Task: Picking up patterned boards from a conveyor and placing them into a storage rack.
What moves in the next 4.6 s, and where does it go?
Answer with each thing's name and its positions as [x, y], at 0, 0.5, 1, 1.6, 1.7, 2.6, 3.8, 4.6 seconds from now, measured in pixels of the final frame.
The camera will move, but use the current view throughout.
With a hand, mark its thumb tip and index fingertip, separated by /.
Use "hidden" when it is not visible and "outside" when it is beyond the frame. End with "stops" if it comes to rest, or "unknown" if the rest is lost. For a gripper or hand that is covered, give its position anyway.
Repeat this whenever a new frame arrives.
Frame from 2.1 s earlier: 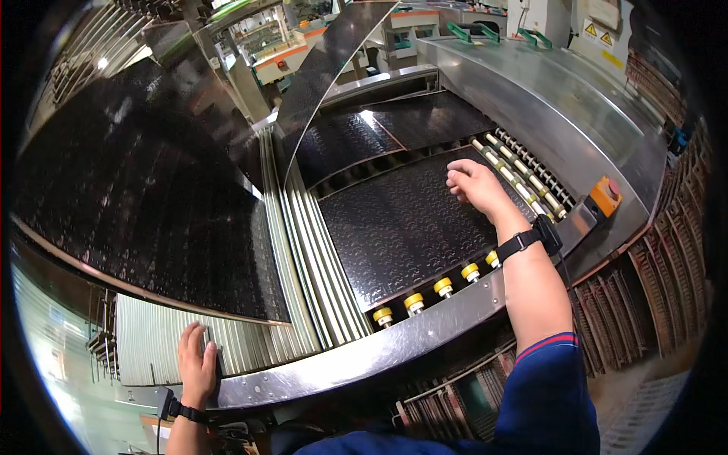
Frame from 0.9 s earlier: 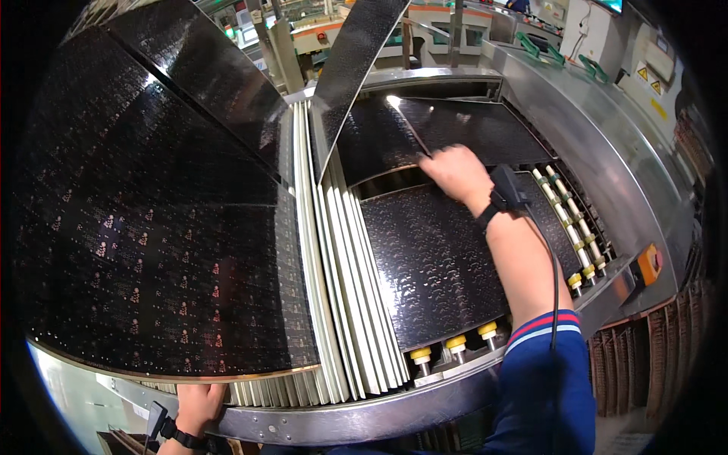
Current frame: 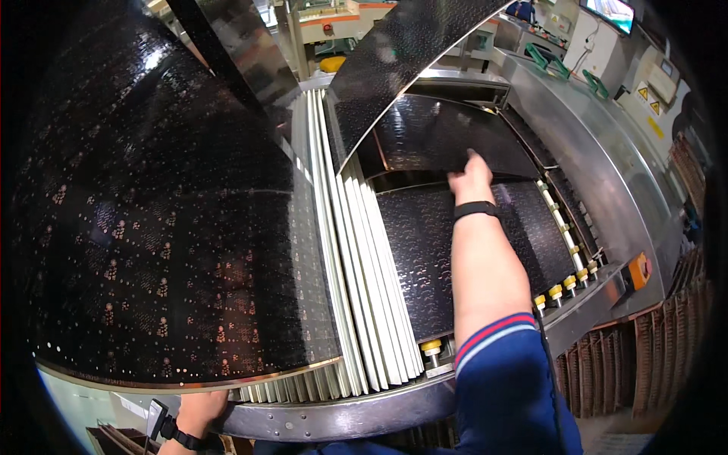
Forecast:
pair of black patterned boards: [449, 136] [488, 87] [605, 206] hidden hidden hidden [171, 410] [167, 381]
black patterned board: hidden hidden hidden hidden hidden hidden [558, 247] [545, 222]
left hand: [226, 372]/[225, 361] [227, 365]/[216, 345] [230, 370]/[210, 342] unknown
right hand: [466, 149]/[469, 150] [500, 104]/[505, 110] [663, 254]/[663, 231] unknown

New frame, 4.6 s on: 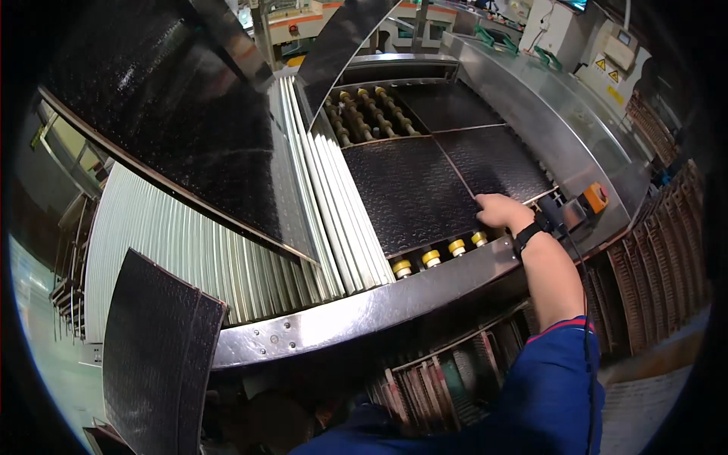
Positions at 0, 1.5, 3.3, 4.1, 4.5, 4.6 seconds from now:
pair of black patterned boards: [159, 353] [153, 331] [164, 386] [114, 370] stops
black patterned board: [495, 163] [461, 128] [122, 334] [88, 346] hidden hidden
left hand: [138, 448]/[151, 446] [121, 395]/[124, 389] [96, 385]/[92, 372] unknown
right hand: [480, 216]/[477, 201] [611, 188]/[606, 168] [195, 224]/[198, 217] [176, 218]/[171, 199] unknown

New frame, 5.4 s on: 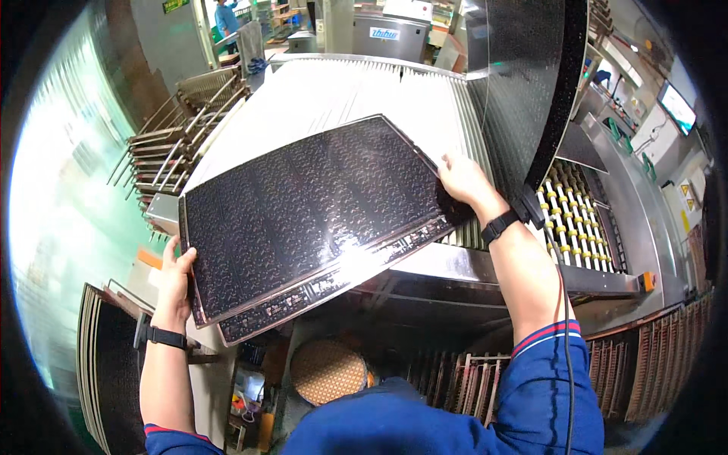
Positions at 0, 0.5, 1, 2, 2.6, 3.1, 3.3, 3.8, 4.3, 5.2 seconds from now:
pair of black patterned boards: [336, 279] [340, 281] [269, 325] [57, 363] [76, 364] [99, 365] [103, 366] [105, 354] [150, 361] [150, 361]
black patterned board: [313, 210] [319, 213] [195, 250] hidden hidden [75, 389] [77, 383] [77, 379] [75, 395] [91, 379]
left hand: [191, 250]/[182, 238] [200, 253]/[203, 239] [112, 346]/[114, 322] unknown
right hand: [441, 162]/[443, 153] [442, 165]/[443, 159] [387, 203]/[367, 187] [55, 216]/[40, 188] [90, 257]/[84, 250] [96, 282]/[91, 269] [94, 291]/[92, 279] [117, 284]/[113, 273] [102, 263]/[94, 255] [123, 295]/[125, 284]

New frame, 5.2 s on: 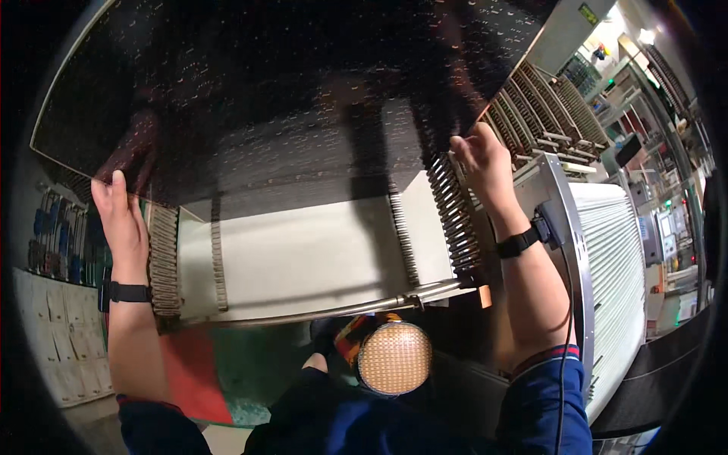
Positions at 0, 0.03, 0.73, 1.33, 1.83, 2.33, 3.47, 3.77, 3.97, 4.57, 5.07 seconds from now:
black patterned board: [290, 97] [292, 96] [275, 93] [281, 103] [287, 124] [295, 63] [295, 63] hidden hidden hidden hidden
left hand: [115, 170]/[117, 159] [114, 169]/[117, 158] [117, 175]/[114, 167] [134, 175]/[120, 164] [119, 184]/[101, 180] [102, 135]/[70, 77] [261, 161]/[265, 112] [363, 168]/[365, 107] [492, 248]/[525, 210] [586, 371]/[605, 355] [588, 376]/[602, 362]
right hand: [454, 141]/[465, 140] [454, 142]/[465, 141] [475, 145]/[485, 130] [465, 161]/[475, 151] [461, 157]/[462, 149] [521, 95]/[550, 58] [576, 382]/[591, 365] [593, 442]/[609, 433] outside outside unknown

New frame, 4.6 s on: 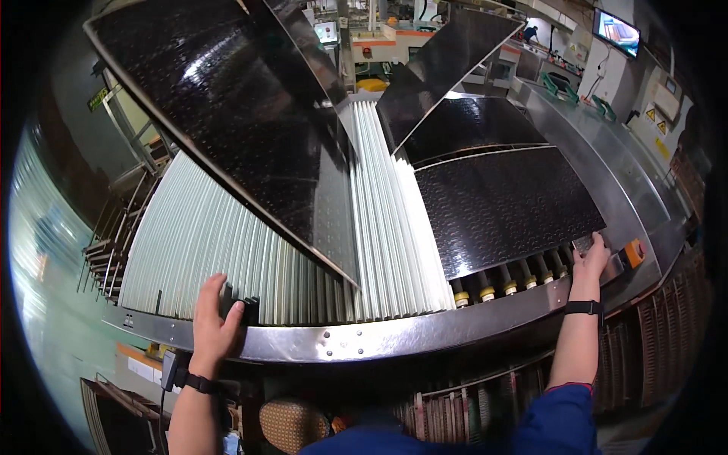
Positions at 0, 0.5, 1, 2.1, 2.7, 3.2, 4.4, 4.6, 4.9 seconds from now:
black patterned board: [506, 208] [561, 163] [546, 113] [186, 325] [235, 335] [189, 287] [243, 357] [237, 357] [252, 343]
black patterned board: hidden hidden hidden [242, 98] [144, 226] [197, 374] [211, 371] [214, 367] [228, 353]
left hand: [237, 308]/[222, 278] [242, 306]/[229, 283] [222, 337]/[215, 320] [138, 421]/[138, 404] [141, 388]/[156, 377] [142, 391]/[155, 376] [163, 408]/[170, 394] [168, 411]/[165, 394] [166, 409]/[164, 390]
right hand: [596, 226]/[603, 234] [631, 186]/[622, 180] unknown

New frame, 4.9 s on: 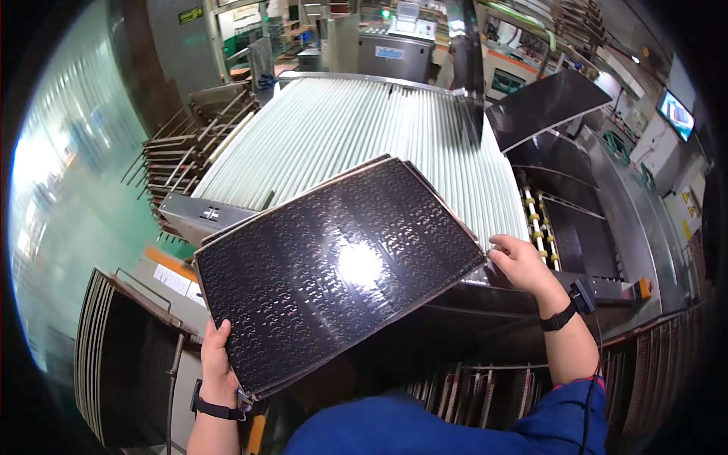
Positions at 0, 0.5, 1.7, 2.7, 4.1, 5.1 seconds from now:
black patterned board: [336, 275] [340, 269] [80, 336] [87, 359] [90, 368] [102, 397]
black patterned board: [336, 271] [340, 260] [76, 334] [84, 357] [87, 367] [102, 397]
right hand: [493, 253]/[493, 241] [487, 231]/[478, 209] [239, 160]/[230, 146] [135, 271]/[136, 263] [155, 267]/[152, 257] unknown

